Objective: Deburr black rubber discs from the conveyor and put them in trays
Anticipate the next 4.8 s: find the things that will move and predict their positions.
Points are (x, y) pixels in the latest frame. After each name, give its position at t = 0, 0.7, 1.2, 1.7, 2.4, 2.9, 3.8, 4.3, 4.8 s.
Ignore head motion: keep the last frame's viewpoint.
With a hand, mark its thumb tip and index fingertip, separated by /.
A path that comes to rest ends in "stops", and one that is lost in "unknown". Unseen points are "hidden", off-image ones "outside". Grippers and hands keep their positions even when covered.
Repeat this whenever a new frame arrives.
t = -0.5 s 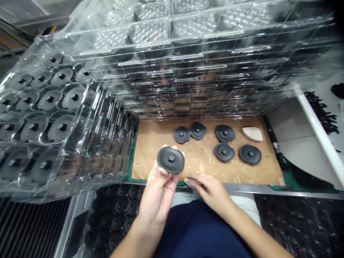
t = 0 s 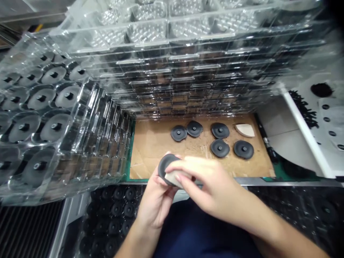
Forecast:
black rubber disc: (170, 170) (182, 177) (202, 182) (203, 197) (173, 178) (170, 176) (176, 175) (193, 180) (187, 200)
cream wedge-shaped sponge: (174, 178) (191, 154) (235, 158) (213, 171) (192, 183) (189, 175) (183, 186) (209, 177) (191, 168)
left hand: (176, 171)/(172, 153) (177, 177)/(184, 158) (203, 190)/(207, 163) (201, 201)/(199, 175) (171, 195)/(169, 158) (174, 189)/(166, 160) (181, 175)/(175, 156) (195, 195)/(192, 158) (180, 194)/(194, 170)
right hand: (170, 174)/(159, 173) (202, 154)/(189, 152) (236, 167)/(227, 157) (225, 187)/(198, 195) (193, 177)/(187, 177) (195, 181)/(177, 175) (182, 184)/(169, 183) (224, 178)/(207, 173) (189, 183)/(171, 195)

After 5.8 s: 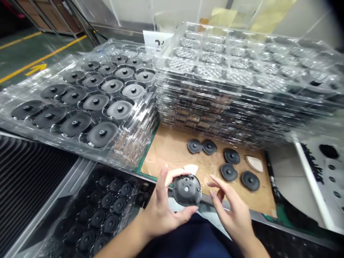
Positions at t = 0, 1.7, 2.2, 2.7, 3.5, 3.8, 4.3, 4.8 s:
black rubber disc: (187, 190) (278, 74) stops
black rubber disc: hidden outside outside hidden outside (214, 225) (172, 173) (181, 169)
cream wedge-shaped sponge: (191, 170) (191, 170) (191, 170) (191, 170) (191, 170) (191, 170) (191, 169) (198, 174)
left hand: (191, 208)/(171, 161) (175, 162)/(178, 154) unknown

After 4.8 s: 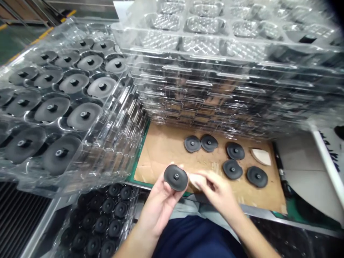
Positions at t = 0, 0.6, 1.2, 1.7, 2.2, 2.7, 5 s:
black rubber disc: (176, 177) (185, 194) (196, 212) (187, 204) (180, 198) (176, 202) (193, 218)
cream wedge-shaped sponge: (197, 181) (180, 214) (211, 207) (192, 197) (197, 190) (189, 233) (195, 208)
left hand: (169, 180)/(174, 165) (192, 211)/(188, 179) (199, 235)/(197, 188) unknown
right hand: (196, 179)/(191, 175) (193, 211)/(178, 201) (221, 221)/(204, 213) (204, 205)/(188, 200) (196, 193)/(193, 181) (186, 225)/(171, 215) (218, 225)/(196, 233)

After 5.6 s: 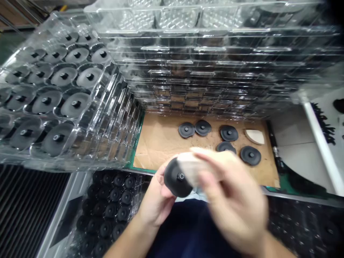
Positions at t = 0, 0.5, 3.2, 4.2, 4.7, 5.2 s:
black rubber disc: (179, 177) (174, 179) (173, 174) (171, 180) (178, 182) (179, 204)
cream wedge-shaped sponge: (191, 168) (183, 192) (154, 181) (168, 196) (191, 176) (189, 164)
left hand: (168, 190)/(176, 161) (169, 192)/(175, 160) (165, 190)/(173, 156) (174, 196)/(174, 162) (181, 196)/(175, 162) (177, 204)/(187, 174)
right hand: (201, 177)/(188, 162) (189, 190)/(175, 186) (177, 200)/(158, 187) (177, 205)/(158, 196) (199, 183)/(186, 175) (175, 195)/(155, 198)

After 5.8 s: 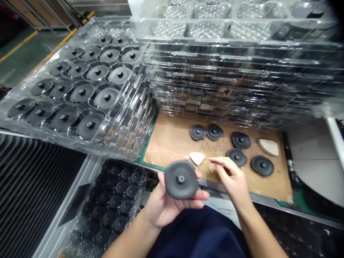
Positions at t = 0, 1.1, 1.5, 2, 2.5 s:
black rubber disc: (181, 180) (206, 212) (218, 214) (217, 206) (222, 206)
left hand: (163, 173)/(189, 163) (220, 252)/(215, 194) (222, 247)/(200, 174) (220, 222)/(221, 196) (221, 217)/(233, 203)
right hand: (216, 163)/(209, 162) (220, 232)/(224, 227) (238, 226)/(239, 227) (230, 211)/(237, 221) (233, 207)/(246, 218)

